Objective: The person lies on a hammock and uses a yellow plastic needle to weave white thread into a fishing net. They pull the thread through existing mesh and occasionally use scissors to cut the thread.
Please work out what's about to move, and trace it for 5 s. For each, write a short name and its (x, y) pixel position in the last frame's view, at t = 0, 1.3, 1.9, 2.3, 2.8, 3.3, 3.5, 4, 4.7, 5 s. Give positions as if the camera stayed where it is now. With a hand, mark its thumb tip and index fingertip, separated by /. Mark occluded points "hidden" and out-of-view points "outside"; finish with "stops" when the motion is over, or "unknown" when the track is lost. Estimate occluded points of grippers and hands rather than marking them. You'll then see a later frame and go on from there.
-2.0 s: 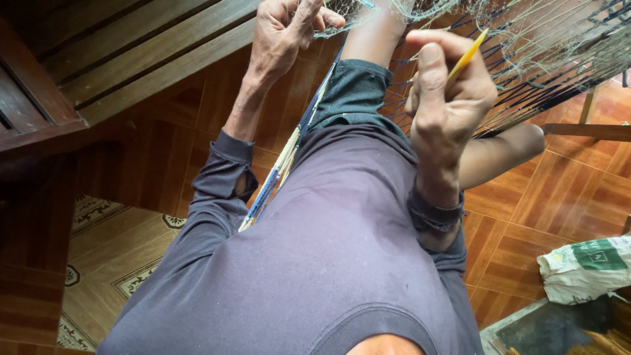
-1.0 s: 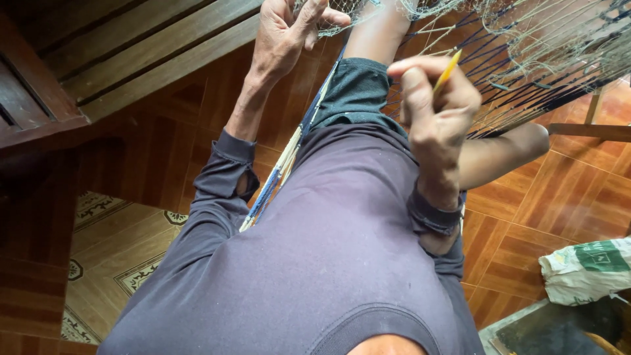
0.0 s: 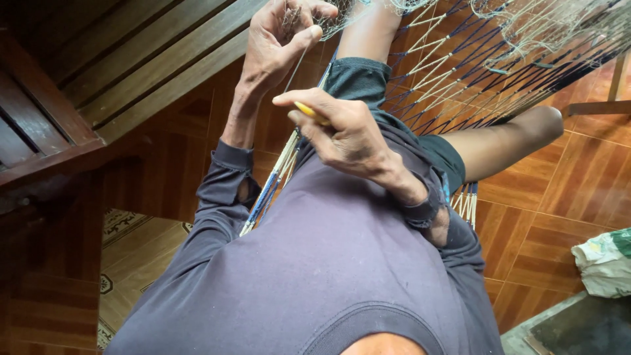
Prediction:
yellow plastic netting needle: (314, 114) (337, 35) (331, 39) (332, 43) (333, 50) (357, 43) (416, 50) (421, 59) (439, 97) (457, 99)
white mesh fishing net: (478, 12) (465, 8) (462, 8) (463, 8) (474, 8) (476, 10) (477, 4) (477, 6) (472, 8) (472, 8)
left hand: (319, 29)/(306, 31) (293, 15)/(290, 34) (302, 21)/(296, 35) (308, 25)/(303, 36) (320, 42)/(318, 50) (326, 37)/(326, 49) (314, 27)/(309, 39) (311, 42)/(302, 36) (308, 42)/(299, 36) (305, 38)/(293, 40)
right hand: (294, 117)/(277, 101) (344, 38)/(339, 23) (337, 41)/(333, 34) (338, 43)/(332, 28) (325, 48)/(333, 23) (373, 55)/(375, 43) (458, 64)/(460, 52) (396, 45)/(389, 37) (397, 81)/(385, 87) (418, 73)/(402, 80)

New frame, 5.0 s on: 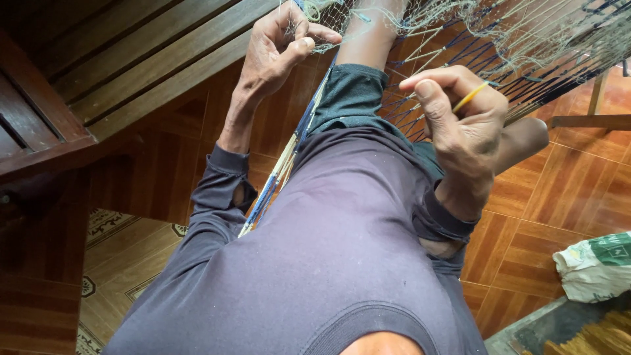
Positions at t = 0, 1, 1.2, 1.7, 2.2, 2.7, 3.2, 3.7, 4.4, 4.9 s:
yellow plastic netting needle: (459, 105) (477, 114) (476, 116) (433, 79) (396, 92) (408, 87) (416, 87) stops
left hand: (311, 41)/(299, 42) (325, 35)/(302, 40) (327, 32)/(302, 39) (320, 25)/(303, 32) (300, 8)/(309, 23) outside/(276, 7) outside/(273, 2) outside outside outside
right hand: (422, 78)/(407, 85) (449, 76)/(433, 83) (449, 74)/(433, 85) (442, 40)/(415, 46) (394, 46)/(383, 42) (422, 45)/(412, 43) (435, 47)/(425, 41) (440, 49)/(429, 44) (438, 49)/(423, 43) (439, 51)/(425, 47)

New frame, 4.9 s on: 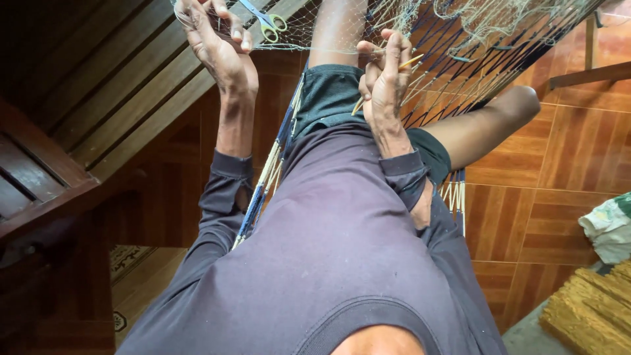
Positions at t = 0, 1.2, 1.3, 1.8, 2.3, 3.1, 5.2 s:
yellow plastic netting needle: (387, 79) (384, 82) (385, 82) (384, 82) (388, 71) (321, 93) (253, 59)
white mesh fishing net: (424, 16) (413, 3) outside outside outside outside outside
left hand: (194, 7)/(212, 8) (153, 10)/outside (155, 10)/outside (163, 9)/outside (217, 5)/outside (236, 16)/(187, 1) (251, 34)/(261, 58)
right hand: (397, 39)/(383, 39) (395, 41)/(383, 25) (395, 41)/(383, 26) (397, 41)/(386, 27) (397, 29)/(387, 17) (323, 95)/(316, 89) unknown

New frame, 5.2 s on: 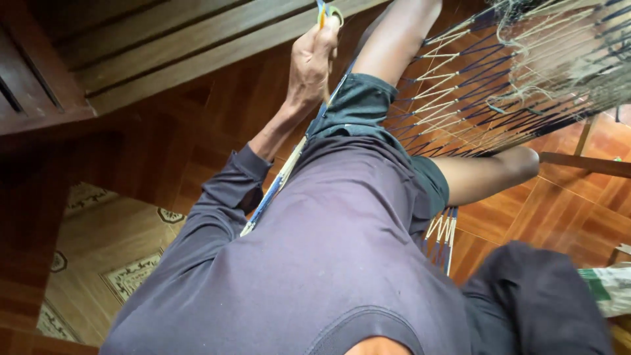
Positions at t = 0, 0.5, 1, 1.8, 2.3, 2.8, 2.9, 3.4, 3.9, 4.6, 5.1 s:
yellow plastic netting needle: (322, 49) (321, 60) (313, 50) (311, 56) (325, 52) (329, 48) (333, 51) (335, 55) (331, 63) (299, 46) (298, 52)
scissors with pale green handles: (323, 7) (323, 7) (323, 7) (323, 7) (323, 5) (316, 1) (316, 5) (322, 13) (351, 96) (388, 126) (377, 116)
white mesh fishing net: (527, 49) (539, 58) (547, 65) (517, 49) (516, 39) (506, 26) (503, 32) (517, 41) (525, 55) (508, 59) (505, 71)
left hand: (332, 25)/(330, 50) (335, 27)/(352, 33) (313, 2)/(309, 27) (348, 31)/(359, 2) (363, 44)/(380, 19) (373, 48)/(385, 13) (375, 53)/(389, 26) (379, 72)/(390, 13) (376, 74)/(372, 71) (345, 47)/(340, 48) (337, 53)/(334, 54)

